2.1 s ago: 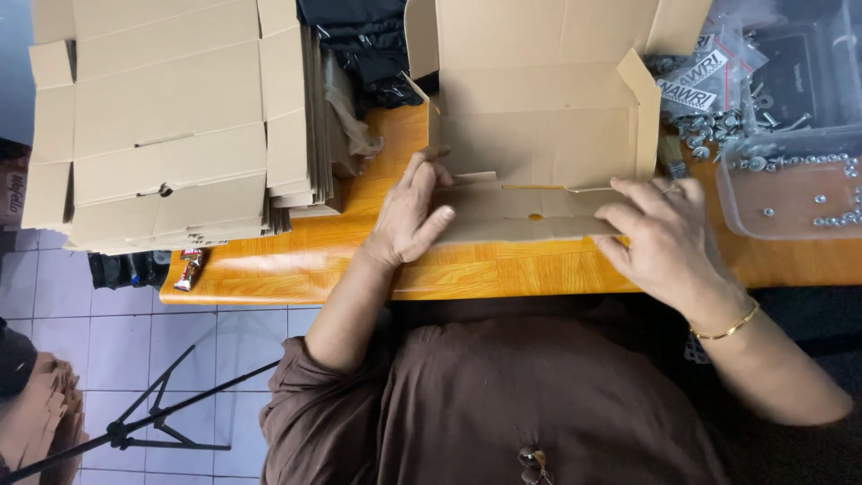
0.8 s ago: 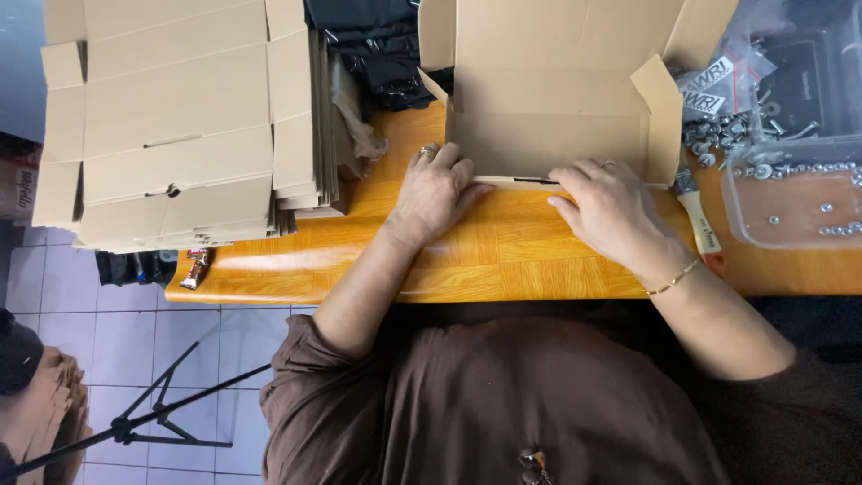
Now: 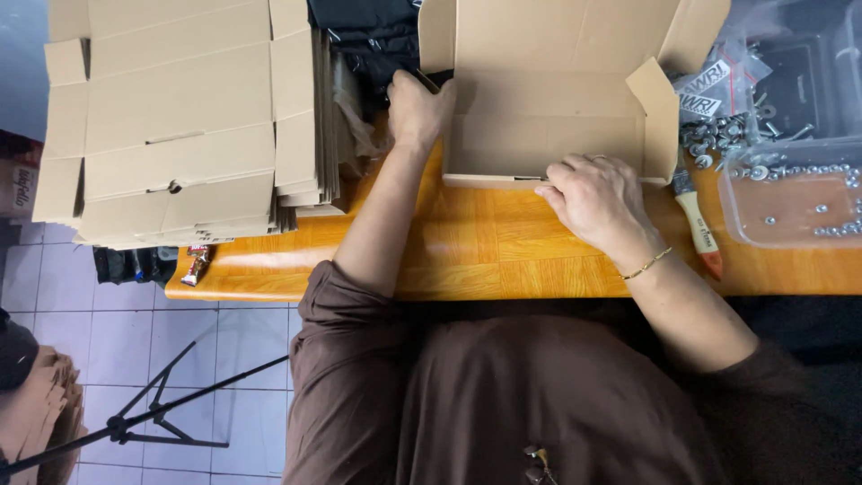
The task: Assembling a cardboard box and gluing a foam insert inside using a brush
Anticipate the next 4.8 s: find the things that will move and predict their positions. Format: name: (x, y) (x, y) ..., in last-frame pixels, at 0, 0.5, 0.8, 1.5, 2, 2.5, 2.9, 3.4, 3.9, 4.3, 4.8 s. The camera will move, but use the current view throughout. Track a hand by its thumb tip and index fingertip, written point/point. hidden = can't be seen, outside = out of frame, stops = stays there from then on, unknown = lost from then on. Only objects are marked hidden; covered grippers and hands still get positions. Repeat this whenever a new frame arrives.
left hand: (453, 81)/(415, 85) (412, 73)/(415, 88) (396, 61)/(406, 81) (463, 69)/(412, 58) (480, 124)/(470, 113) (482, 133)/(479, 121) (474, 124)/(479, 124) (483, 121)/(488, 86) (461, 116)/(448, 100) (447, 108)/(442, 121) (455, 120)/(452, 123)
right hand: (539, 189)/(566, 191) (541, 192)/(568, 195) (546, 194)/(565, 196) (541, 189)/(562, 193) (540, 197)/(558, 192) (573, 157)/(588, 124) (630, 108)/(631, 64) (603, 122)/(602, 113) (612, 110)/(627, 67) (619, 116)/(619, 98) (617, 113)/(611, 101)

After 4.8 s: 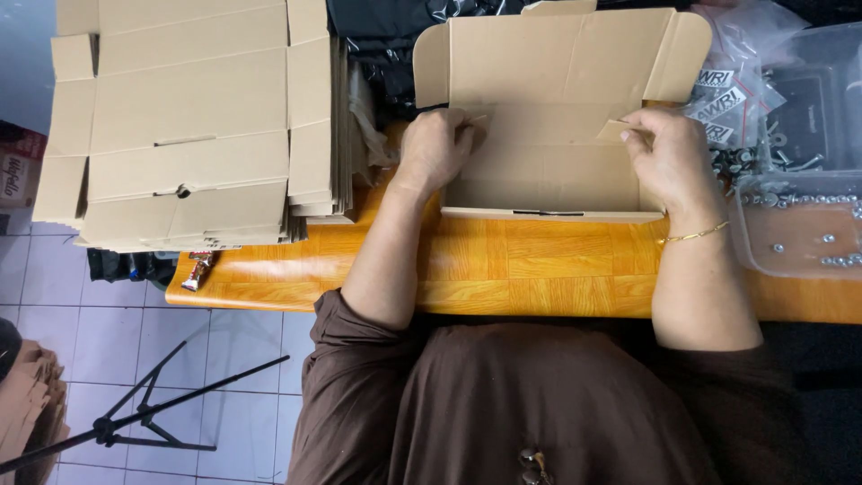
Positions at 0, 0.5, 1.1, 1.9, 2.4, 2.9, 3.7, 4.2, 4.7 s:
left hand: (466, 133)/(463, 136) (532, 201)/(528, 145) (515, 211)/(515, 206) (513, 209)/(505, 212) (513, 210)/(508, 210) (518, 211)/(510, 208) (612, 158)/(611, 124) (630, 136)/(630, 126) (634, 139)/(635, 125)
right hand: (628, 134)/(622, 122) (592, 175)/(615, 137) (574, 211)/(588, 211) (556, 211)/(568, 208) (553, 209)/(568, 209) (553, 216)/(571, 210) (682, 158)/(696, 136) (759, 122)/(787, 108) (763, 132)/(777, 147)

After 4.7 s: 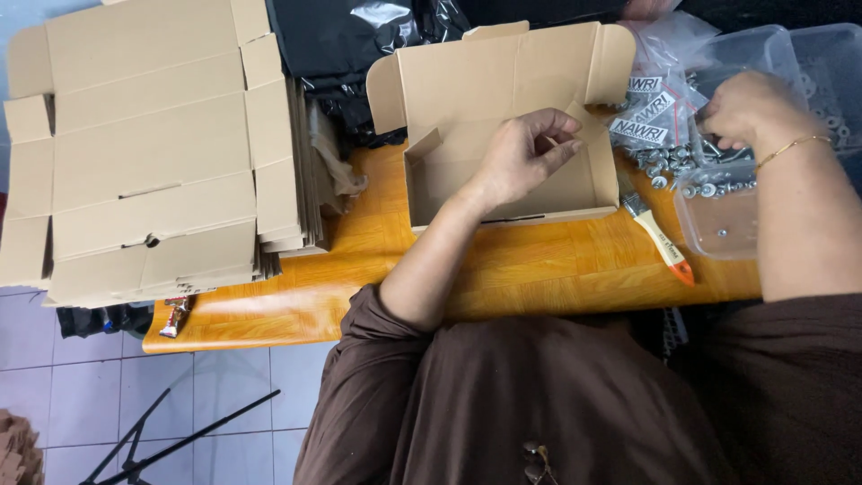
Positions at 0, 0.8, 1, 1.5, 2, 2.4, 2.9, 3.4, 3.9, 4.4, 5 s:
small metal screw: hidden (606, 141) (586, 149) (583, 152) hidden hidden hidden hidden hidden hidden hidden
left hand: (579, 147)/(578, 135) (583, 150)/(598, 143) (583, 156)/(595, 147) (578, 154)/(583, 148) (581, 158)/(579, 158) (572, 142)/(564, 146) (541, 209)/(526, 182) (540, 201)/(522, 173) stops
right hand: (698, 128)/(712, 140) (606, 147)/(610, 131) (578, 150)/(587, 146) (585, 154)/(580, 136) (661, 108)/(673, 112) (719, 127)/(724, 130) (597, 17)/(596, 20) (483, 45)/outside (508, 30)/(510, 0) (520, 24)/outside (514, 34)/outside

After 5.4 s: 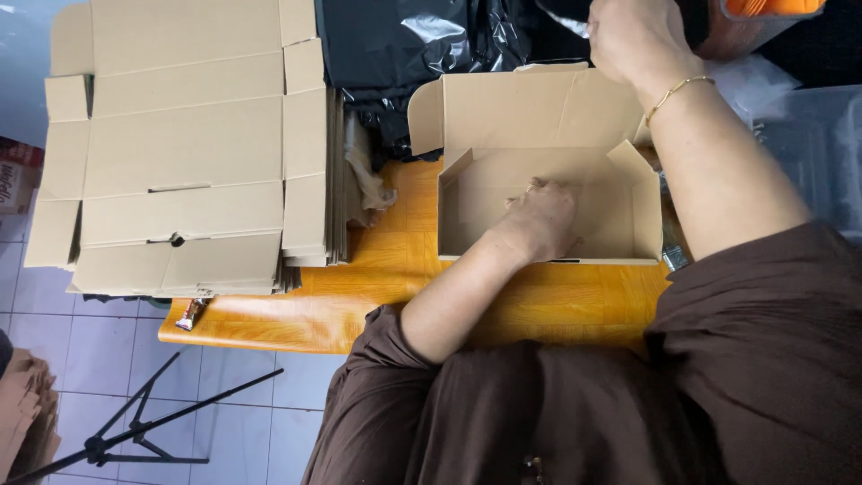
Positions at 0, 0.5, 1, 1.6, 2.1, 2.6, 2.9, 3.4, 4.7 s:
paintbrush with orange-tipped handle: (675, 259) (675, 259) (675, 259) (675, 259) (689, 262) (678, 271) (720, 297) (643, 313) (712, 328)
black foam pad with white patterned backing: (568, 19) (587, 41) (620, 79) (617, 333) (585, 340) (577, 335) (578, 335) (579, 327) (586, 324)
left hand: (580, 244)/(566, 208) (575, 235)/(563, 210) (589, 200)/(576, 181) (566, 291)/(595, 235) (523, 278)/(549, 267) (507, 296)/(508, 298) (543, 333)/(521, 320) (558, 329)/(561, 291) (553, 329)/(550, 284)

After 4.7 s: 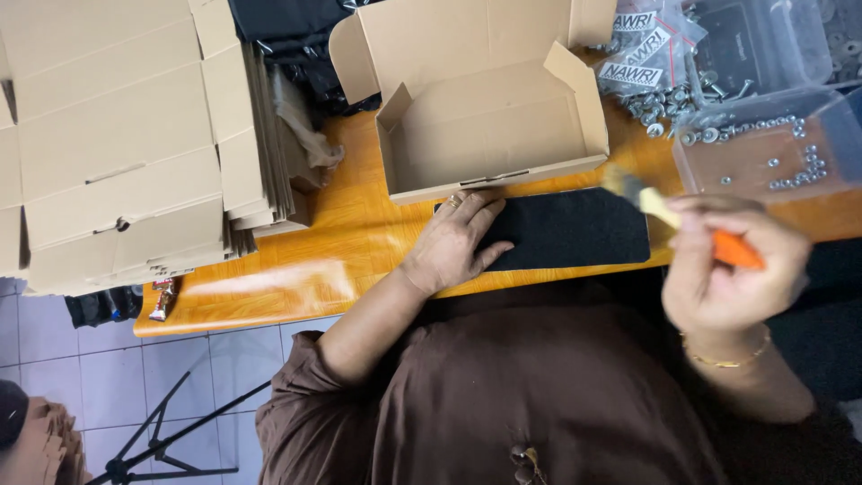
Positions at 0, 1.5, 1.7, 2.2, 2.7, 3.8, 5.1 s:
paintbrush with orange-tipped handle: (669, 213) (800, 204) (595, 248) (690, 194) (668, 177) (625, 223) (676, 179)
black foam pad with white patterned backing: (544, 232) (522, 220) (539, 227) (546, 223) (546, 222) (548, 225) (559, 228)
left hand: (513, 244)/(503, 200) (510, 238)/(520, 227) (529, 270)/(523, 231) (517, 248)/(510, 220) (497, 223)/(507, 212) (484, 235)/(496, 209) (494, 231)/(499, 193)
right hand: (700, 216)/(721, 219) (853, 272)/(793, 242) (614, 244)/(634, 247) (712, 178)/(736, 187) (681, 165)/(702, 169) (626, 229)/(645, 231) (682, 157)/(717, 165)

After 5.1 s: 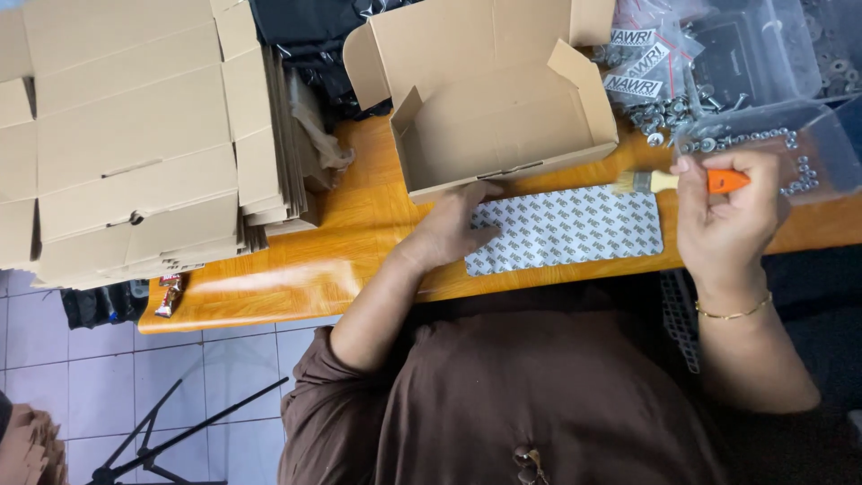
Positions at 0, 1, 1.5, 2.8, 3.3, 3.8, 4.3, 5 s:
paintbrush with orange-tipped handle: (673, 182) (569, 228) (578, 230) (711, 211) (661, 210) (513, 259) (711, 208) (699, 195)
left hand: (499, 233)/(504, 196) (488, 225)/(502, 195) (472, 215)/(500, 190) (469, 226)/(502, 194) (475, 219)/(507, 195) (473, 218)/(505, 197) (468, 227)/(504, 199) (467, 227)/(504, 200)
right hand: (680, 161)/(712, 168) (579, 226)/(604, 215) (580, 220)/(606, 221) (731, 187)/(751, 198) (674, 184)/(688, 194) (522, 248)/(535, 249) (728, 180)/(749, 191) (715, 172)/(738, 181)

